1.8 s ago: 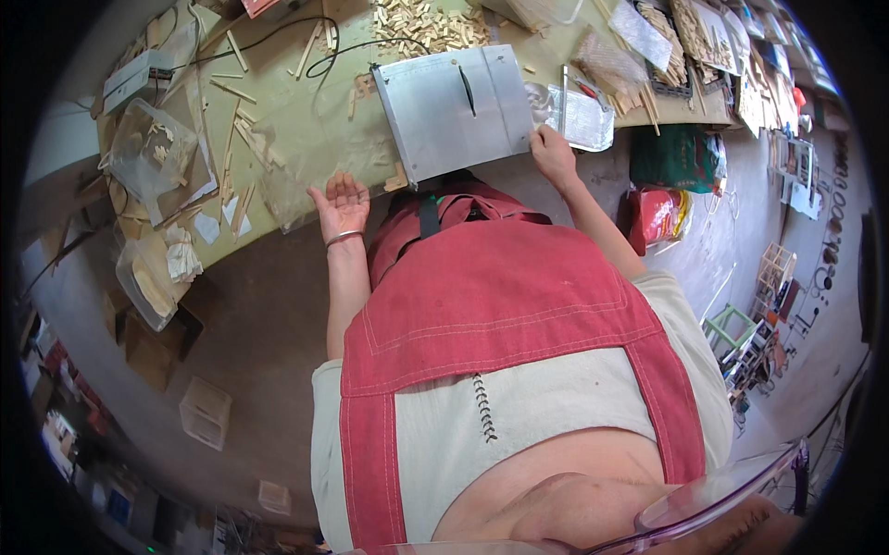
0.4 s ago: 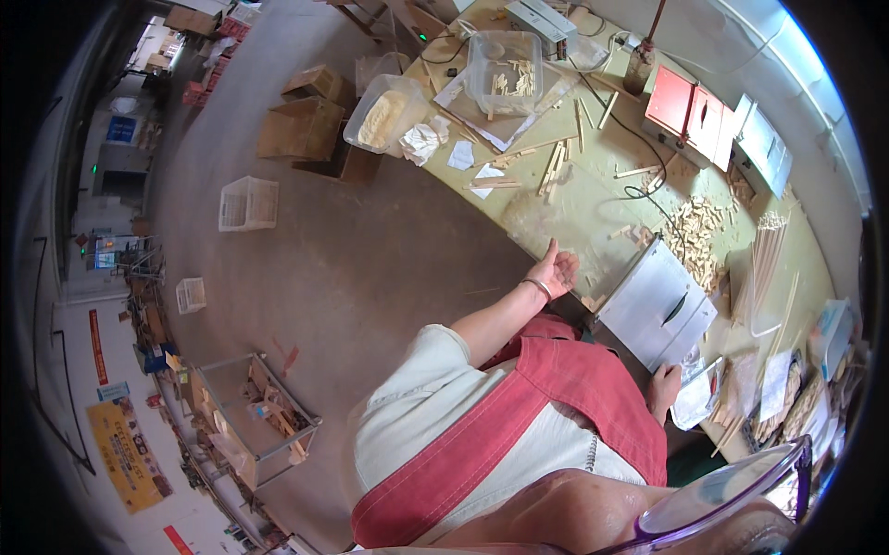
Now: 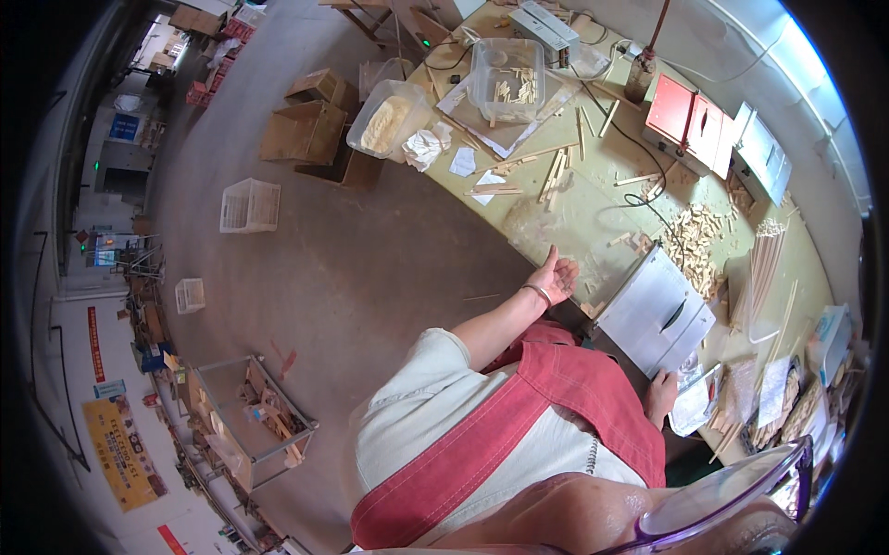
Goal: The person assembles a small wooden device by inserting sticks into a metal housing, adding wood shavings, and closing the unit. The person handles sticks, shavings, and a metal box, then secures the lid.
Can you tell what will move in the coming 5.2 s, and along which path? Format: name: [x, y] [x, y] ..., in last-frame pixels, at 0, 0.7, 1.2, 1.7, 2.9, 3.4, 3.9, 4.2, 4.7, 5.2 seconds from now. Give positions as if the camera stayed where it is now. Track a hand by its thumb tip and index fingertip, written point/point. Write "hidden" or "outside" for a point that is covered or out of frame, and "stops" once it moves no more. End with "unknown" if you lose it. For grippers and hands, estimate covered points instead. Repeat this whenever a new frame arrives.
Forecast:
black-handled screwdriver: hidden hidden hidden [644, 420] hidden hidden hidden hidden hidden [626, 346]
left hand: [551, 245]/[563, 262] [552, 245]/[563, 262] [542, 238]/[554, 254] [536, 237]/[549, 255] [531, 239]/[544, 255] [530, 239]/[544, 255] [532, 245]/[548, 261] stops
right hand: [662, 370]/[664, 378] [661, 371]/[664, 378] [659, 362]/[661, 366] [678, 388]/[678, 384] [700, 311]/[701, 317] [708, 300]/[708, 304] [647, 251]/[644, 266] [653, 245]/[652, 264] [647, 250]/[656, 251] [620, 300]/[627, 304]

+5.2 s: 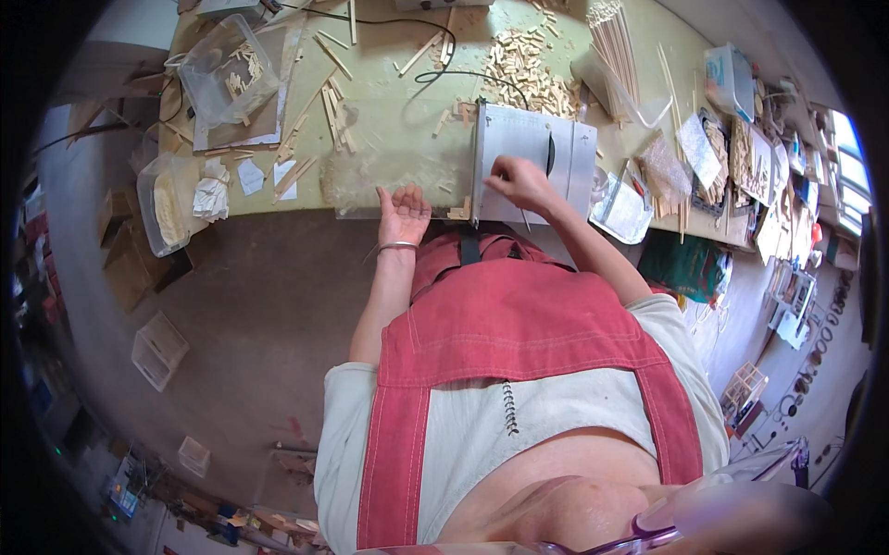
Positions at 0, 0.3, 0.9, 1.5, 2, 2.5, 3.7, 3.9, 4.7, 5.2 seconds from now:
right hand: [489, 181]/[498, 178] [482, 202]/[491, 196] [484, 207]/[484, 200] [480, 208]/[482, 200] [482, 207]/[484, 202] [484, 207]/[485, 200] [482, 207]/[485, 198] [481, 209]/[483, 200] [556, 205]/[559, 201] [572, 207]/[579, 216]

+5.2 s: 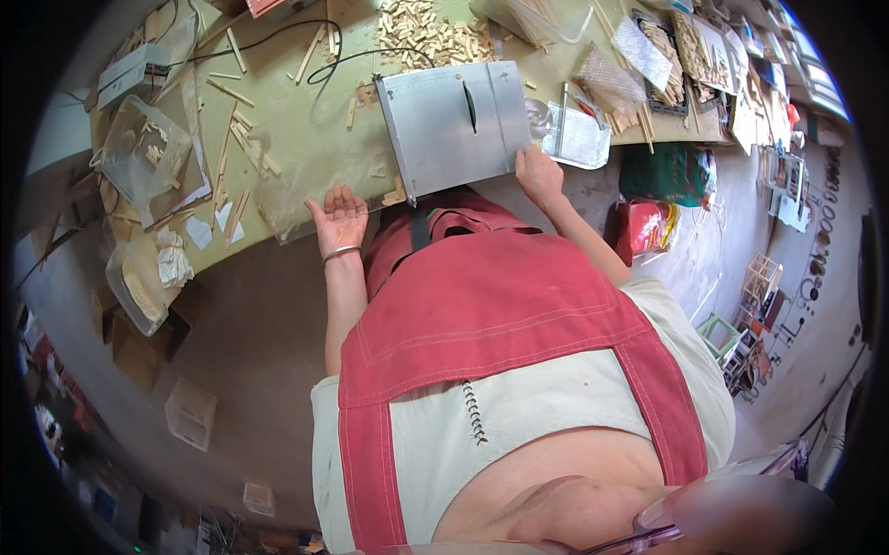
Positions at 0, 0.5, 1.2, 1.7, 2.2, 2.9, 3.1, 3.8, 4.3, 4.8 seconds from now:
right hand: [518, 153]/[528, 160] [519, 158]/[529, 162] [516, 89]/[526, 101] [505, 73]/[510, 75] [506, 72]/[509, 74] [504, 65]/[510, 72] [508, 63]/[512, 71] [522, 121]/[532, 132] [515, 161]/[525, 167] [517, 155]/[526, 161]

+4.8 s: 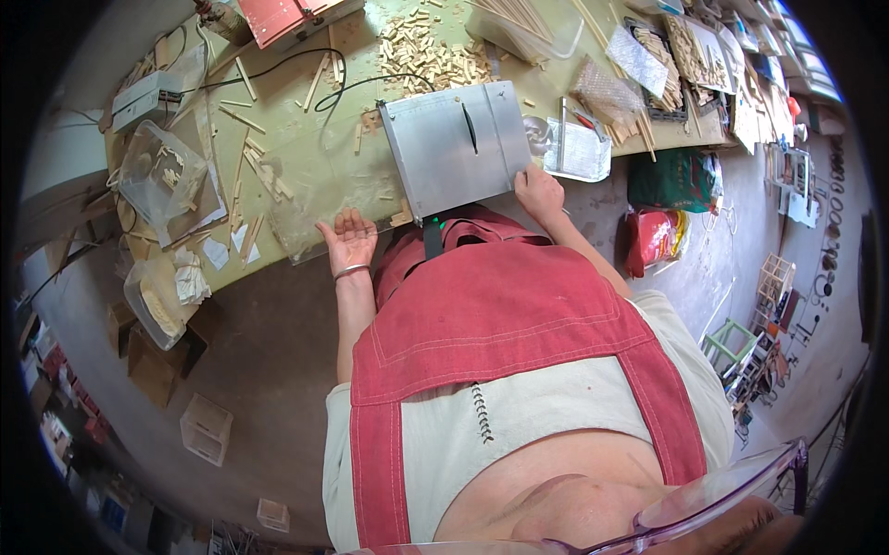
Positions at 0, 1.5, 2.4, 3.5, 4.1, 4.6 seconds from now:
metal saw table plate with hinged clear guard: [457, 147] [458, 148] [455, 129] [201, 159] [160, 178] [158, 170]
left hand: [315, 223]/[339, 219] [309, 232]/[332, 224] [306, 256]/[327, 238] [165, 300]/[169, 286] [144, 296]/[148, 286] [152, 290]/[154, 278]
right hand: [518, 171]/[528, 177] [534, 137]/[531, 150] [537, 102]/[536, 117] [277, 92]/[287, 103] [211, 118]/[222, 122] [205, 110]/[213, 111]

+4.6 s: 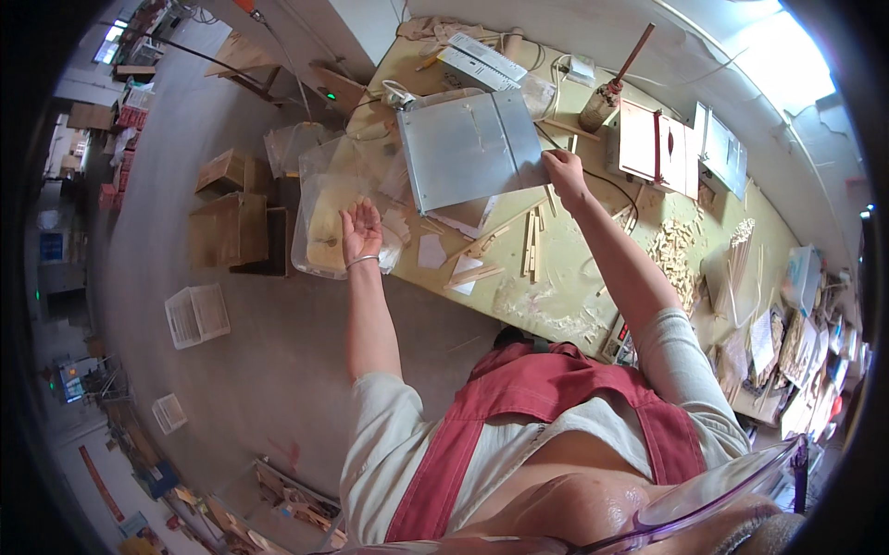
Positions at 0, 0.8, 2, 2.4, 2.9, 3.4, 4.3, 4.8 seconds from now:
black-handled screwdriver: hidden hidden [631, 400] [678, 406] [679, 389] [674, 356] hidden hidden
left hand: [339, 210]/[352, 205] [352, 208]/[374, 205] [538, 281]/[535, 279] [528, 330]/[519, 307] [531, 344]/[515, 312] [533, 342]/[513, 313] [543, 346]/[521, 317] [548, 352]/[533, 321]
right hand: [545, 156]/[541, 159] [565, 160]/[559, 171] [655, 392]/[639, 396] [689, 408]/[681, 407] [674, 388]/[672, 384] [672, 357]/[681, 358] [698, 358]/[697, 360] [700, 370]/[697, 375]

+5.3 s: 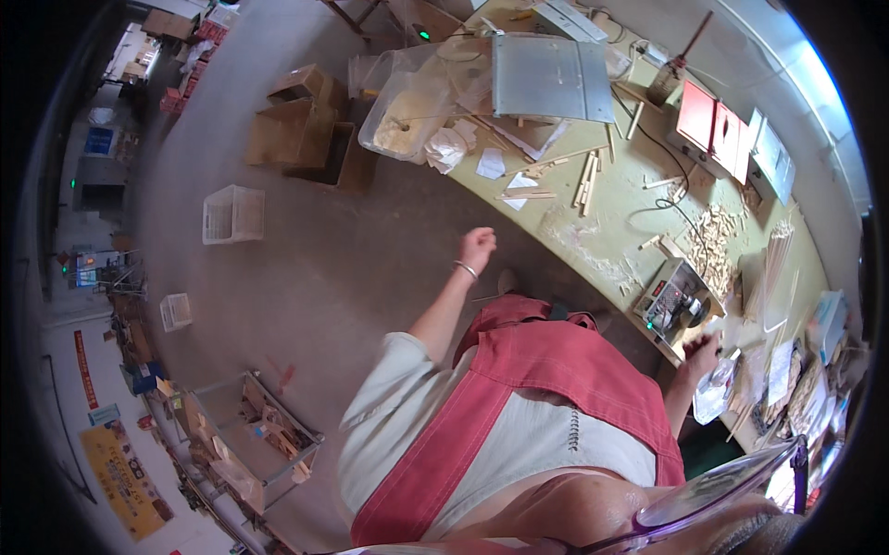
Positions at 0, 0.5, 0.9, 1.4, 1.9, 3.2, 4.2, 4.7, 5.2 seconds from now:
metal saw table plate with hinged clear guard: [550, 78] [550, 78] [550, 78] [548, 76] [546, 79] [547, 82] [567, 79] [569, 78] [576, 79]
black-handled screwdriver: hidden [523, 173] [482, 140] [482, 125] [485, 130] [473, 137] [521, 110] [526, 110] [534, 114]
clear plastic tub of sawdust: [407, 118] [407, 118] [409, 120] [402, 125] [368, 152] [334, 156] [344, 151] [351, 157] [362, 155]
left hand: [492, 237]/[492, 230] [394, 185]/[394, 185] [380, 148]/[384, 155] [376, 153]/[381, 156] [343, 182]/[347, 187] [313, 196]/[320, 197] [320, 190]/[328, 191] [325, 194]/[332, 195] [334, 191]/[342, 194]
right hand: [718, 330]/[706, 339] [517, 149]/[502, 156] [477, 118]/[469, 122] [482, 106]/[471, 111] [483, 110]/[470, 115] [475, 115]/[464, 120] [506, 97]/[497, 101] [511, 95]/[503, 100] [517, 104]/[506, 108]

